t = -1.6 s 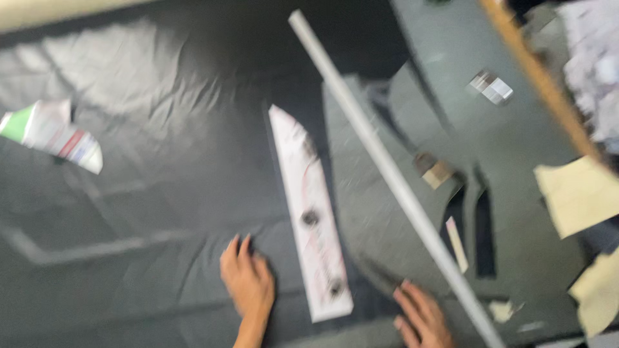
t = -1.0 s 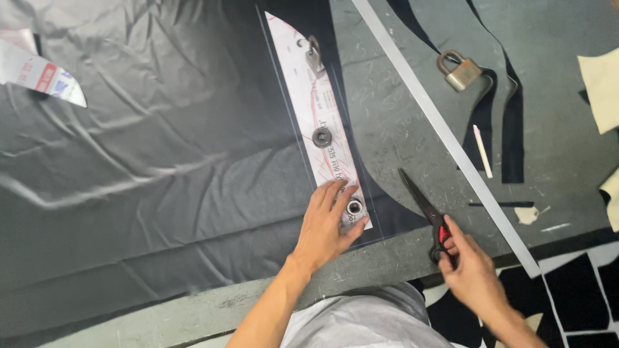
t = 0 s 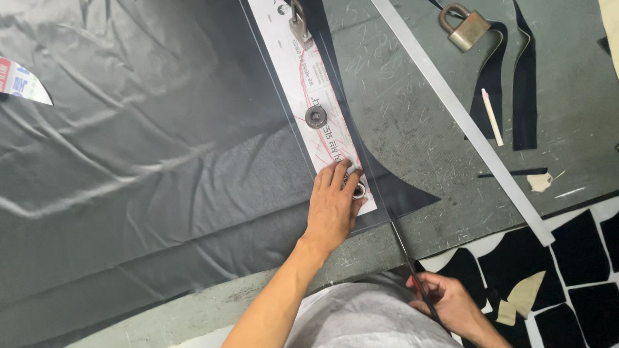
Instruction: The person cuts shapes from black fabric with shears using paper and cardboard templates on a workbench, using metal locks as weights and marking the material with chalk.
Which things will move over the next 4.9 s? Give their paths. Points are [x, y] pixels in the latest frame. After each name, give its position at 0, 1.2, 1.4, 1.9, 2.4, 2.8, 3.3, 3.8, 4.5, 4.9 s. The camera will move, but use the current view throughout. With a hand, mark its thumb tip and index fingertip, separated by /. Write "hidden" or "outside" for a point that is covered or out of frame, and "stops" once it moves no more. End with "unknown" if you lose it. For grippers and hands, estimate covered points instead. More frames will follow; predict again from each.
black shears with red-trimmed handles: [412, 268] [405, 251] [403, 247] [399, 241] [393, 227] [389, 217] [384, 205] [379, 190] [375, 175] [372, 167]
right hand: [409, 307]/[409, 290] [393, 291]/[403, 277] [391, 288]/[403, 276] [386, 276]/[397, 264] [380, 262]/[390, 252] [378, 254]/[388, 246] [371, 241]/[378, 234] [368, 228]/[376, 221] [364, 212]/[376, 205] [362, 203]/[373, 197]

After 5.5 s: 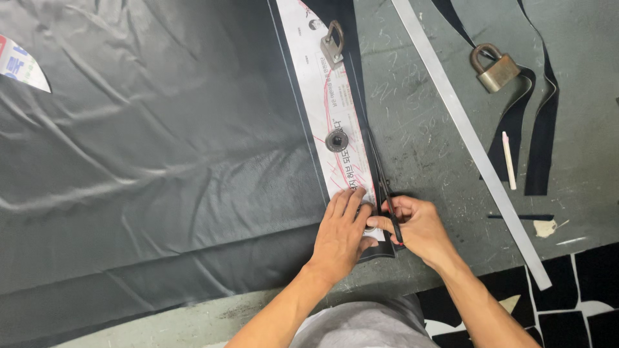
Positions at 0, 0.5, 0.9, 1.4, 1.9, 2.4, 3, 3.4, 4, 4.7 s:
black shears with red-trimmed handles: [384, 187] [382, 170] [379, 158] [373, 158] [371, 153] [369, 137] [364, 122] [363, 108] [360, 104] [357, 83]
left hand: [374, 244]/[370, 207] [373, 243]/[371, 201] [375, 242]/[371, 200] [318, 116]/[298, 82] [337, 68]/[320, 27] [341, 67]/[316, 31] [340, 66]/[313, 20] [340, 67]/[309, 14] [291, 31]/[283, 1] [283, 29]/outside
right hand: [371, 220]/[381, 215] [369, 205]/[378, 201] [364, 191]/[372, 188] [361, 193]/[372, 188] [356, 185]/[368, 185] [354, 172]/[363, 169] [349, 156]/[356, 152] [349, 144]/[360, 142] [349, 139]/[360, 136] [350, 122]/[361, 117]

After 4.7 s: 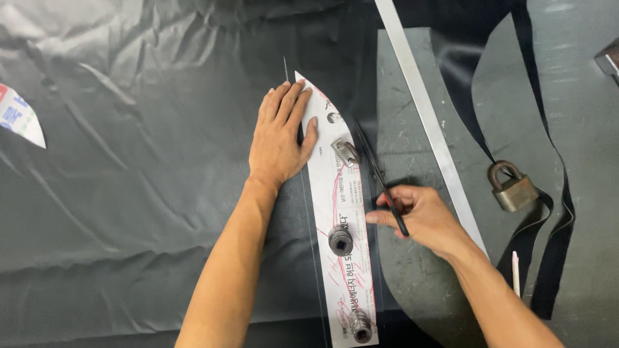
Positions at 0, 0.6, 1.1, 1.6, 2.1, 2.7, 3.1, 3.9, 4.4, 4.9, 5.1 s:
black shears with red-trimmed handles: [379, 177] [374, 158] [371, 142] [369, 131] [365, 114] [354, 97] [348, 87] [337, 78] [442, 175] [453, 329] [491, 322]
left hand: [313, 120]/[307, 88] [309, 120]/[302, 88] [306, 120]/[296, 87] [303, 118]/[293, 85] [304, 114]/[292, 80] [303, 111]/[288, 76] [305, 112]/[290, 74] [301, 112]/[287, 77] [305, 110]/[293, 78] [338, 335]/[344, 327] outside/[393, 347]
right hand: [368, 216]/[380, 209] [369, 198]/[379, 192] [371, 185]/[380, 175] [371, 173]/[377, 160] [370, 157]/[377, 143] [363, 141]/[371, 130] [362, 131]/[365, 120] [349, 116]/[355, 106] [441, 219]/[447, 206] outside outside

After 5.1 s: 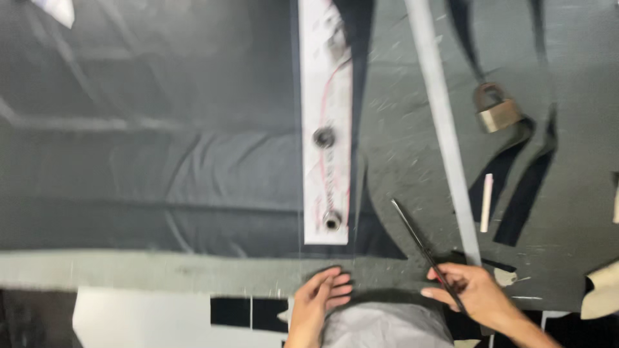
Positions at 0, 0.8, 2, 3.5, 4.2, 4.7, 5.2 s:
black shears with red-trimmed handles: [430, 260] [402, 272] [400, 273] [361, 275] [355, 280] [333, 318] [317, 347]
left hand: [327, 278]/[337, 271] [342, 269]/[347, 267] [345, 273]/[350, 272] [354, 279]/[358, 280] [353, 281]/[357, 282] [301, 309]/[304, 307] [240, 259]/[242, 256]
right hand: [422, 294]/[427, 285] [425, 310]/[418, 288] [421, 313]/[417, 288] [387, 316]/[385, 290] [377, 318]/[381, 295] unknown

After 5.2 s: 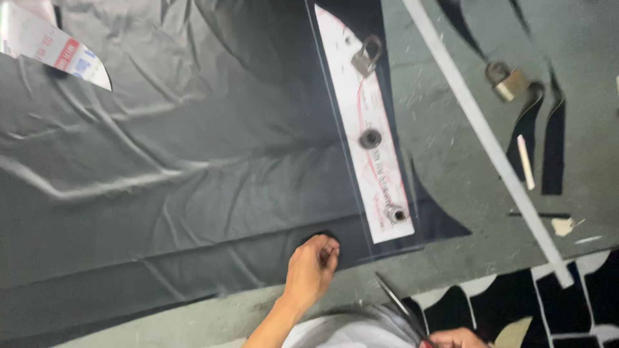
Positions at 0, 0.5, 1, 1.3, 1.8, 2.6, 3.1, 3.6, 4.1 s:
black shears with red-trimmed handles: [411, 320] [395, 311] [393, 310] [394, 307] [392, 307] [382, 281] [377, 267] [373, 253] [369, 240]
left hand: [335, 251]/[335, 248] [339, 256]/[339, 248] [338, 256]/[340, 247] [339, 256]/[340, 247] [338, 256]/[338, 245] [339, 261]/[338, 248] [334, 263]/[337, 259] stops
right hand: outside/[414, 339] outside/[391, 335] [379, 346]/[388, 333] [378, 345]/[388, 332] [378, 342]/[386, 329] [371, 322]/[378, 309] [364, 303]/[372, 294] [361, 289]/[368, 281] [356, 271]/[363, 268]

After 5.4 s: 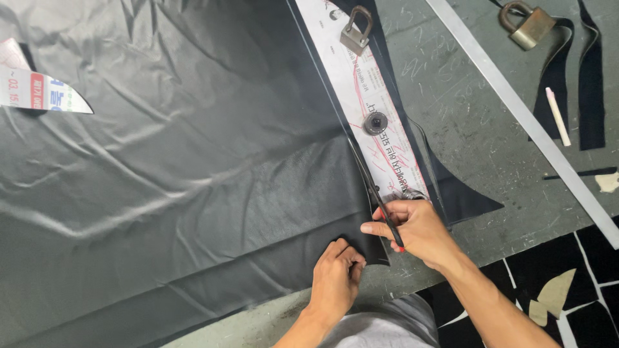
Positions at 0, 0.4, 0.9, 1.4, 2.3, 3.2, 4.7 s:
black shears with red-trimmed handles: [375, 192] [367, 178] [354, 152] [338, 120] [310, 64] [278, 8] [458, 104]
left hand: [359, 267]/[359, 264] [357, 266]/[358, 263] [355, 264]/[356, 261] [354, 262]/[355, 260] [348, 256]/[347, 254] [344, 252]/[339, 255] [365, 218]/[347, 191]
right hand: [365, 229]/[375, 224] [357, 211]/[368, 207] [342, 185]/[355, 182] [323, 152]/[338, 152] [297, 97]/[314, 98] [264, 46]/[284, 49] [447, 147]/[466, 137]

